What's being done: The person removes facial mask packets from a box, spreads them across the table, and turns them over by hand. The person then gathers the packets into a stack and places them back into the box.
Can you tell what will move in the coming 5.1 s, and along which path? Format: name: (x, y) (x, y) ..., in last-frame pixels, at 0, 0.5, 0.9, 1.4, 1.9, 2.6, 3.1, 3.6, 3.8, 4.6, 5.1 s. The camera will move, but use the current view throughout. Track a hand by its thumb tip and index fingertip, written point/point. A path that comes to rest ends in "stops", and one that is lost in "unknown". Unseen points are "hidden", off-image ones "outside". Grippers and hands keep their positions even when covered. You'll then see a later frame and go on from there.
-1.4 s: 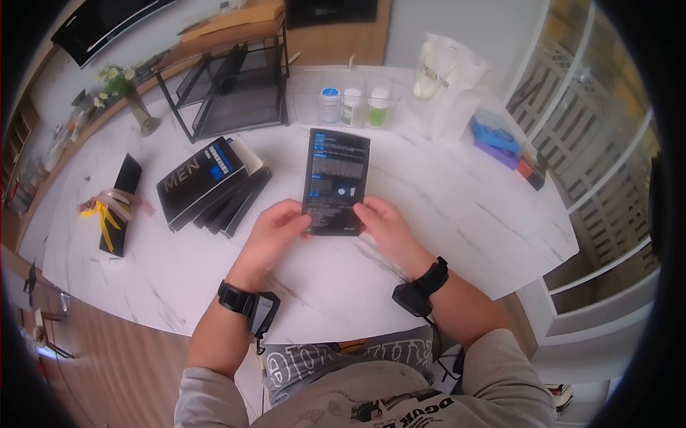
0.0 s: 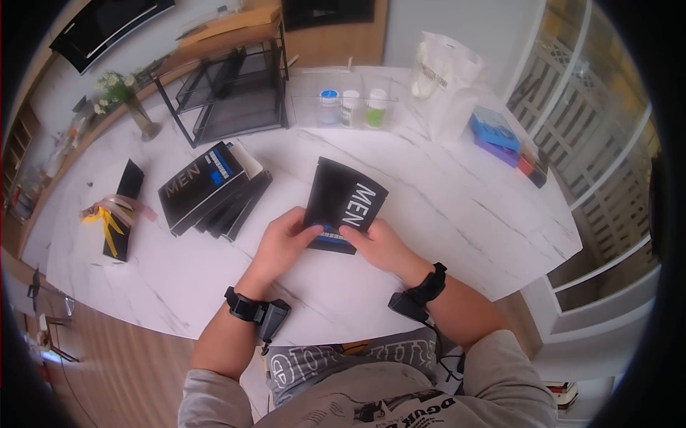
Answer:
stack of black facial mask packets: (343, 207) (338, 217) (339, 201) (347, 196) (359, 184) (353, 193) hidden hidden hidden hidden hidden
black MEN facial mask box: (205, 186) (205, 186) (205, 177) (208, 177) (268, 207) (300, 207) (314, 206) (314, 197) (313, 192) (328, 205) (328, 205)
left hand: (319, 230)/(317, 226) (298, 220)/(299, 232) (209, 203)/(199, 167) (199, 222)/(196, 160) (256, 259)/(269, 183) (284, 256)/(297, 187) (298, 254)/(312, 184) (301, 245)/(304, 176) (303, 240)/(302, 175) (315, 252)/(307, 189) (317, 252)/(309, 190)
right hand: (343, 231)/(339, 226) (360, 209)/(355, 212) (371, 201)/(361, 202) (380, 199)/(369, 198) (385, 190)/(375, 189) (369, 207)/(361, 207) (362, 209)/(358, 217) (375, 197)/(368, 211) (379, 197)/(373, 200) (374, 202)/(378, 168) (371, 209)/(367, 175)

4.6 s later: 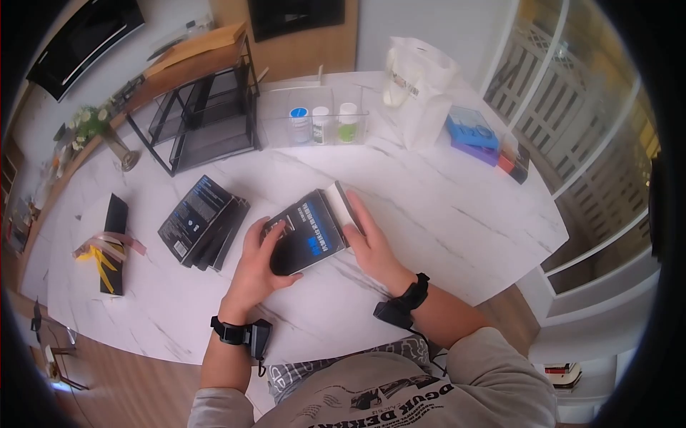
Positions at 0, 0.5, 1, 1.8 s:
black MEN facial mask box: (303, 232) (303, 233) (299, 233) (287, 235)
right hand: (346, 229)/(348, 194) (343, 237)/(337, 204) (335, 242)/(332, 207) (333, 242)/(324, 215)

